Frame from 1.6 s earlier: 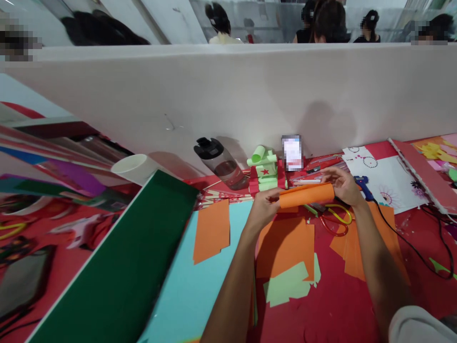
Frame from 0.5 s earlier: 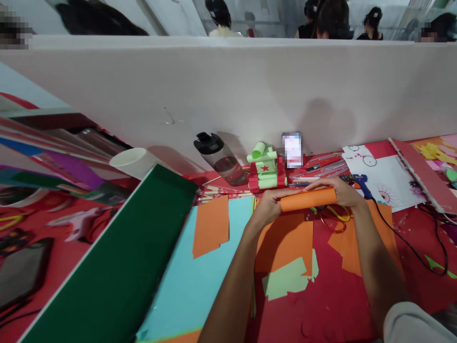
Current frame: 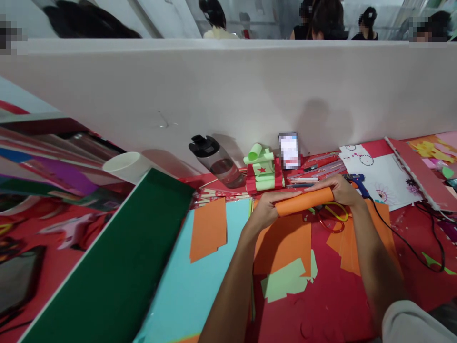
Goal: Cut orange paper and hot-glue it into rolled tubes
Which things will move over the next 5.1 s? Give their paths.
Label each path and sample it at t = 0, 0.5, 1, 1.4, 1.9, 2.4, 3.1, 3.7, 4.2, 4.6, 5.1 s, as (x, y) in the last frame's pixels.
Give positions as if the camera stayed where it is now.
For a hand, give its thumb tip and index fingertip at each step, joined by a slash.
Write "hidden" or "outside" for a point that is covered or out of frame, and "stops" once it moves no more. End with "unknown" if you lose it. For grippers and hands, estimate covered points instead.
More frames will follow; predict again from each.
orange paper tube: (304, 201) (304, 194) (307, 197) (307, 191) (317, 193) (312, 196) (300, 196) (291, 194) (280, 214) (281, 210) (283, 205)
orange paper tube: (284, 207) (284, 207) (284, 207) (284, 207) (284, 207) (284, 207) (284, 207) (284, 207) (284, 207) (279, 200) (281, 195)
left hand: (296, 205)/(300, 199) (288, 197)/(294, 191) (295, 199)/(297, 199) (291, 193)/(291, 197) (290, 195)/(295, 193) (295, 206)/(304, 193) (291, 200)/(298, 192) (275, 193)/(279, 192) (260, 197)/(263, 197) (277, 216)/(282, 193) (282, 212)/(281, 189)
right hand: (314, 198)/(304, 189) (320, 184)/(316, 183) (317, 199)/(308, 193) (321, 193)/(315, 187) (324, 189)/(323, 184) (322, 190)/(320, 185) (316, 193)/(308, 191) (315, 189)/(308, 192) (308, 207)/(306, 213) (302, 204)/(303, 206) (308, 201)/(307, 200)

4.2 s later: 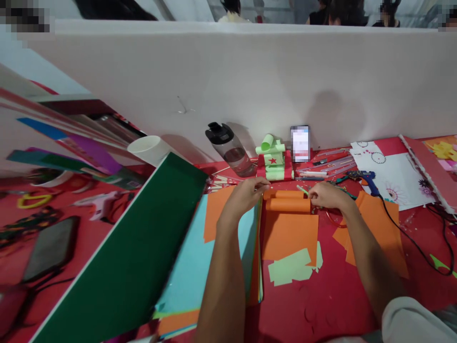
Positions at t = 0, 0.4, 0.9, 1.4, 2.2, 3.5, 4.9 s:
orange paper tube: (288, 205) (289, 202) (291, 197) (290, 197) (289, 194) stops
orange paper tube: (284, 194) (290, 191) (291, 187) (289, 186) (286, 184) (288, 183) (295, 177)
orange paper sheet: (288, 235) (288, 235) (288, 235) (288, 235) (288, 235) (288, 235) (291, 221)
left hand: (270, 187)/(272, 187) (285, 207)/(291, 185) (290, 203)/(289, 181) (284, 202)/(284, 181) (275, 201)/(272, 181) (269, 188)/(270, 179) (286, 197)/(281, 199)
right hand: (315, 201)/(313, 206) (310, 197)/(311, 200) (316, 195)/(314, 194) (315, 196)/(317, 187) (303, 195)/(300, 174) (311, 187)/(305, 173) (309, 180)/(304, 181)

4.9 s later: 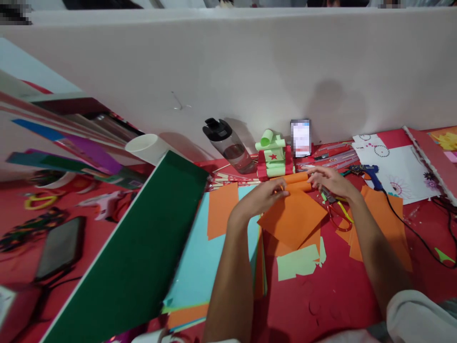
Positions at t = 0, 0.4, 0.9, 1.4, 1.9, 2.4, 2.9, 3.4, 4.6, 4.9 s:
orange paper sheet: (293, 217) (299, 184) (302, 167) (297, 171) (305, 175) (308, 184) (302, 189) (305, 186) (315, 185) (316, 183)
left hand: (288, 193)/(283, 195) (278, 173)/(271, 174) (285, 182)/(290, 178) (283, 170)/(280, 181) (290, 169)/(282, 183) (289, 181)/(290, 179) (283, 184)/(276, 181) (287, 182)/(283, 177) (290, 182)/(288, 188) (287, 181)/(284, 193)
right hand: (311, 175)/(306, 176) (311, 178)/(306, 168) (314, 170)/(315, 160) (314, 176)/(310, 152) (322, 176)/(313, 173) (322, 183)/(318, 180) (318, 185)/(312, 177) (317, 181)/(314, 179) (322, 183)/(321, 177) (322, 180)/(322, 176)

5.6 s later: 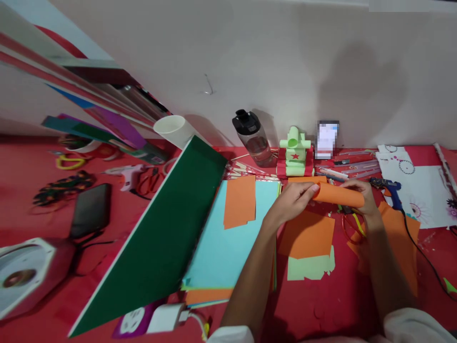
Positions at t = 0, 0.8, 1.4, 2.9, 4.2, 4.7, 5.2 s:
left hand: (319, 185)/(313, 204) (317, 197)/(324, 185) (307, 193)/(321, 187) (315, 188)/(322, 190) (316, 190)/(322, 187) (318, 193)/(321, 192) (318, 193)/(321, 191)

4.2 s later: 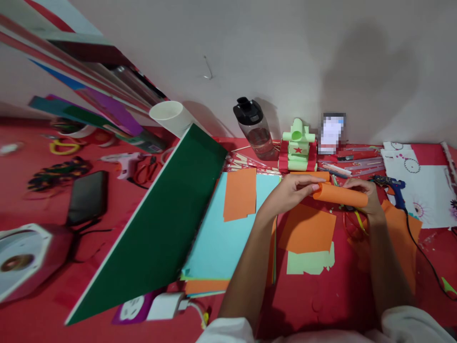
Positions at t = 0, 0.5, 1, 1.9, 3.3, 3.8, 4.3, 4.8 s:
orange paper sheet: (341, 195) (341, 195) (341, 195) (338, 194) (320, 185) (320, 188) (322, 188) (335, 184)
left hand: (320, 186)/(326, 183) (322, 189)/(324, 188) (322, 189)/(324, 188) (317, 186)/(323, 189) (310, 190)/(309, 183) (310, 191)/(310, 185) (312, 190)/(312, 187) (313, 176)/(307, 190)
right hand: (345, 200)/(343, 189) (345, 199)/(345, 190) (346, 200)/(345, 190) (342, 198)/(341, 189) (353, 182)/(346, 178) (348, 184)/(342, 182) (349, 184)/(344, 181) (351, 184)/(351, 179)

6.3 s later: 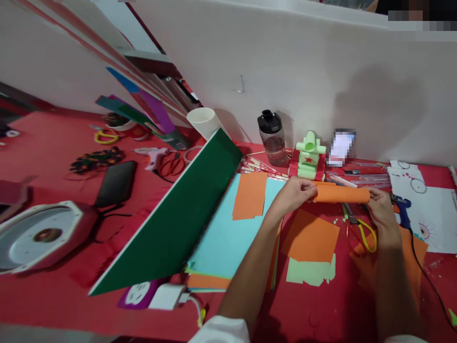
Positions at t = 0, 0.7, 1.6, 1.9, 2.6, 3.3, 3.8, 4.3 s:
orange paper sheet: (342, 194) (342, 194) (342, 194) (342, 194) (339, 194) (333, 192) (335, 194) (337, 193)
left hand: (315, 192)/(313, 200) (319, 187)/(324, 189) (316, 188)/(322, 188) (316, 188)/(321, 188) (316, 191)/(318, 189) (316, 198)/(314, 193) (320, 197)/(315, 194) (319, 192)/(316, 189)
right hand: (356, 197)/(359, 193) (356, 197)/(361, 192) (357, 197)/(362, 192) (356, 196)/(362, 192) (358, 194)/(360, 190) (369, 191)/(358, 185) (362, 195)/(359, 189) (363, 193)/(359, 188)

